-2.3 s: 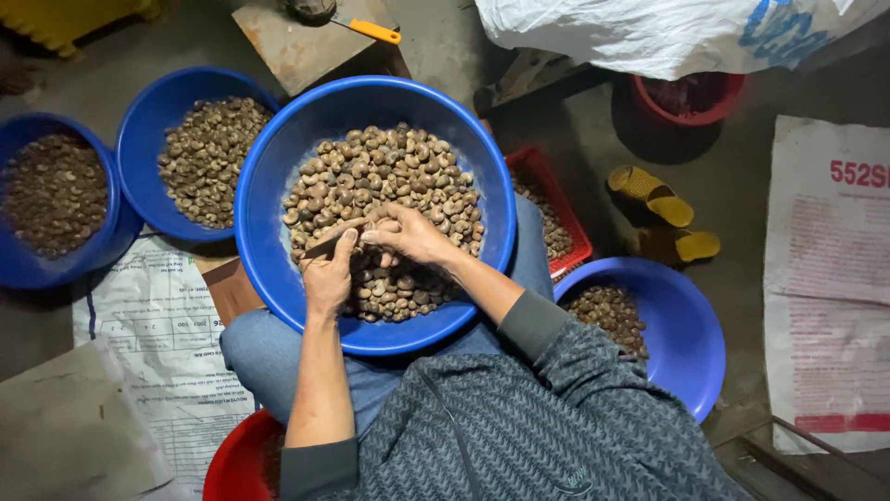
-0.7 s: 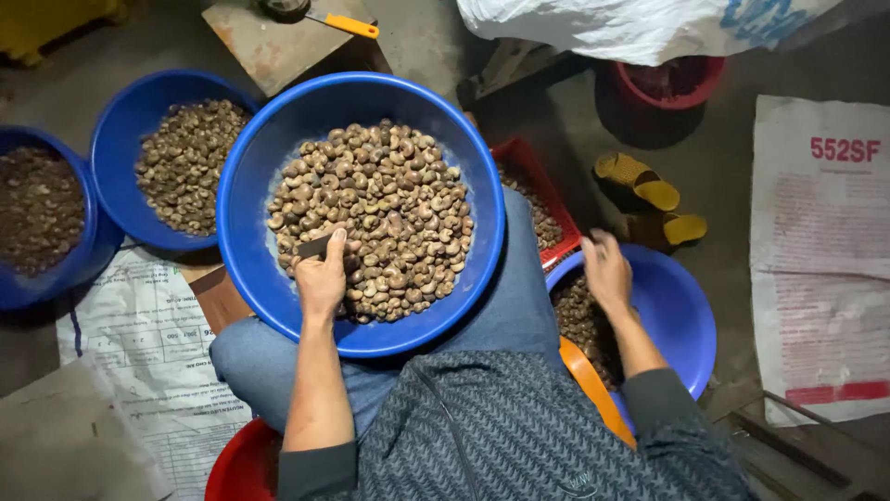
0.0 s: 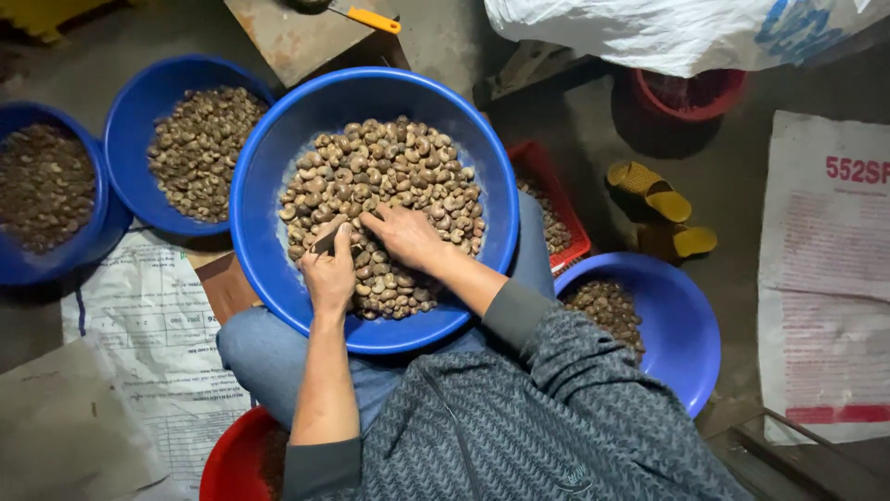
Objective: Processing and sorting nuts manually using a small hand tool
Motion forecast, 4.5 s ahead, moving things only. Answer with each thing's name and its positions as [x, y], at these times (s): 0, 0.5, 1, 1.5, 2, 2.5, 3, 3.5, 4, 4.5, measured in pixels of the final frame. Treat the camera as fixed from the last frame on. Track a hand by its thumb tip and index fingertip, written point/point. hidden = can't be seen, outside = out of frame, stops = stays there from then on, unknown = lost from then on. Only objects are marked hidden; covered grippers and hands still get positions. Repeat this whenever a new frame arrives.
right hand: [384, 226]/[363, 214] [395, 222]/[393, 216] [379, 229]/[378, 218] [362, 237]/[361, 213] [367, 232]/[363, 210] stops

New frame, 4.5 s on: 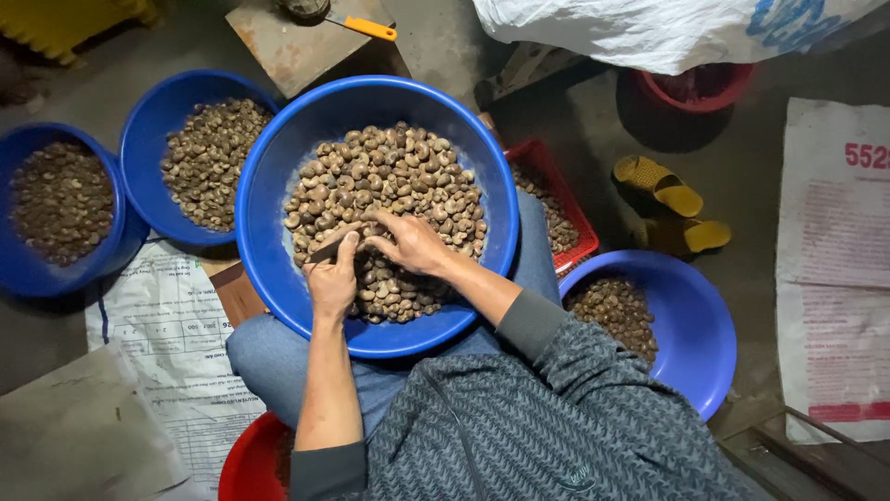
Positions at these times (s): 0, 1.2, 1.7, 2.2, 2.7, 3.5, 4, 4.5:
small dark peeling blade: [325, 252] [339, 254] [331, 245] [347, 243] [353, 246] [342, 253] [336, 254] [345, 254]
cashew nut: [367, 232] [386, 239] [582, 239] hidden hidden hidden hidden hidden
left hand: [356, 235]/[358, 232] [365, 235]/[372, 234] [353, 229]/[358, 224] [367, 232]/[373, 226] [368, 238]/[372, 230] [367, 237]/[373, 231] [365, 239]/[370, 232] [376, 239]/[378, 233]
right hand: [371, 241]/[365, 217] [395, 240]/[394, 228] [583, 239]/[593, 232] [605, 298]/[622, 291] [444, 223]/[441, 224] [391, 232]/[390, 215] [392, 236]/[390, 220] [399, 238]/[399, 222]

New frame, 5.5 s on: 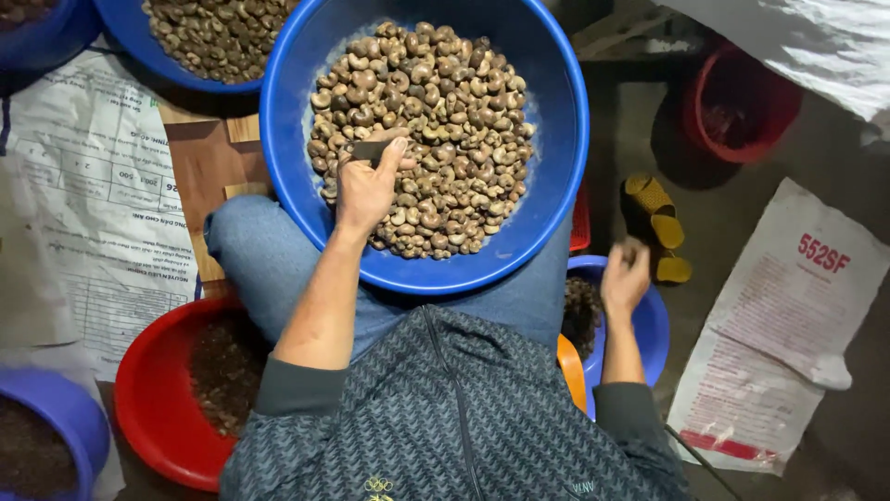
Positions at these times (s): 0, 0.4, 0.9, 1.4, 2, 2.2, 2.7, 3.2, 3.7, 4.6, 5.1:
small dark peeling blade: [370, 150] [386, 152] [378, 150] [387, 160] [383, 160] [379, 161] [377, 160] [387, 153] [394, 159] [371, 154] [381, 163]
cashew nut: hidden hidden [472, 119] [426, 145] [428, 149] [429, 151] [436, 147] [623, 242] hidden hidden hidden
left hand: [399, 143]/[405, 133] [412, 145]/[414, 160] [410, 143]/[413, 135] [417, 151]/[423, 144] [417, 151]/[424, 145] [415, 151]/[424, 144] [410, 150]/[418, 142] [414, 146]/[421, 140] [417, 152]/[422, 144] [403, 146]/[412, 141] [413, 154]/[421, 148]
right hand: [616, 249]/[628, 244] [501, 139]/[491, 119] [467, 131]/[466, 115] [432, 153]/[431, 129] [430, 159]/[431, 135] [432, 162]/[428, 136] [440, 160]/[438, 137] [614, 239]/[622, 237] [614, 209]/[621, 194] [439, 162]/[438, 148] [432, 166]/[428, 143]

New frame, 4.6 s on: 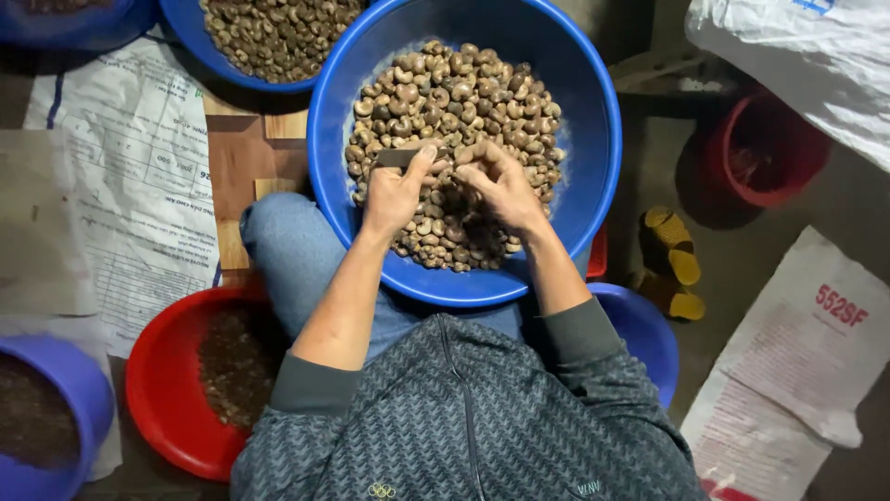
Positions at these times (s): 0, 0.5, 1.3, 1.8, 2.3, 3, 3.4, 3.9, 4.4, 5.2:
cashew nut: hidden hidden hidden hidden [451, 153] [453, 165] [453, 164] [450, 166] [449, 168] [483, 154]
left hand: [430, 153]/[438, 148] [438, 162]/[447, 156] [442, 167]/[448, 159] [428, 150]/[436, 147] [441, 157]/[444, 151] [450, 163]/[454, 158] [453, 158]/[456, 159] [443, 161]/[449, 157] [449, 162]/[453, 158] [414, 151]/[418, 145]
right hand: [462, 171]/[462, 156] [455, 174]/[453, 151] [464, 167]/[459, 150] [481, 158]/[485, 147] [449, 170]/[455, 158] [457, 173]/[457, 143] [450, 175]/[454, 142] [452, 175]/[459, 149] [445, 178]/[456, 153] [481, 170]/[492, 141]

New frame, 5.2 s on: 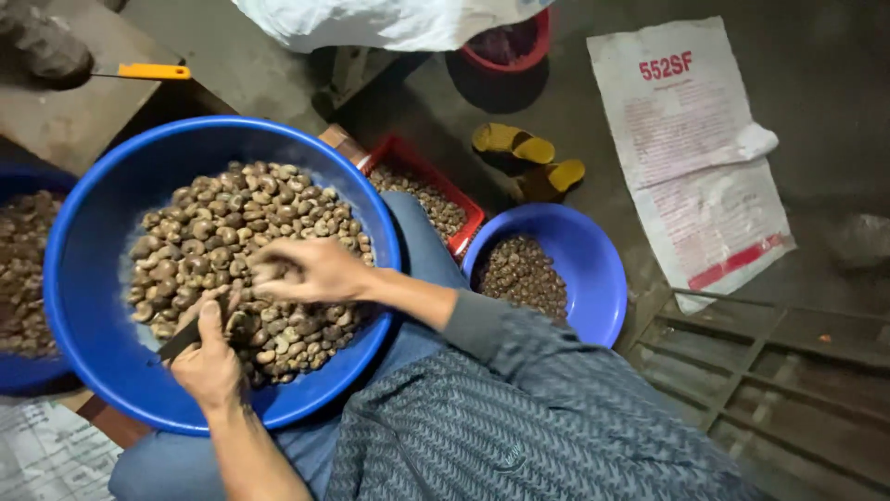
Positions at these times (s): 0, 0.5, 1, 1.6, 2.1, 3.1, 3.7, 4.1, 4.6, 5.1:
small dark peeling blade: [189, 334] [158, 356] [168, 340] [180, 321] [195, 324] [211, 315] [210, 318] [208, 323] [194, 326] [182, 321]
cashew nut: hidden hidden hidden hidden hidden [246, 281] [245, 287] [245, 285] [239, 282] [360, 229]
left hand: [207, 308]/[209, 300] [187, 325]/[191, 316] unknown
right hand: [268, 286]/[262, 257] [490, 264]/[495, 256] [356, 293]/[349, 275] [296, 241]/[278, 236] [272, 262]/[268, 248] [257, 285]/[246, 270] [253, 291]/[242, 275] [249, 286]/[245, 285] [247, 283]/[234, 268] [353, 237]/[354, 215]

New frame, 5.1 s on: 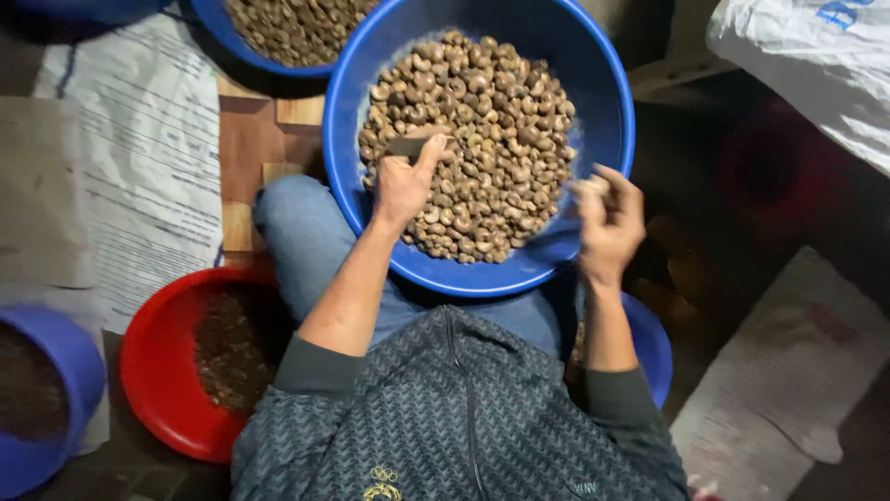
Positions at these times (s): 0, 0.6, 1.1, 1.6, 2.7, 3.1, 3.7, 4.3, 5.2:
small dark peeling blade: [407, 146] [424, 149] [430, 145] [421, 149] [407, 156] [415, 159] [415, 157] [416, 155] [414, 141]
cashew nut: hidden hidden hidden hidden [461, 155] [460, 159] [459, 157] [462, 155] [645, 243]
left hand: [443, 142]/[449, 142] [453, 147]/[458, 142] [450, 144]/[451, 140] [447, 148]/[453, 141] [451, 148]/[457, 143] [454, 152]/[459, 147] [460, 152]/[463, 147] [457, 153]/[465, 145] [449, 136]/[453, 131]
right hand: [579, 189]/[596, 171] [620, 298]/[629, 295] [534, 165]/[542, 145] [512, 152]/[526, 145] [462, 162]/[468, 136] [456, 169]/[461, 140] [454, 166]/[461, 136] [463, 160]/[459, 144] [638, 243]/[644, 236]

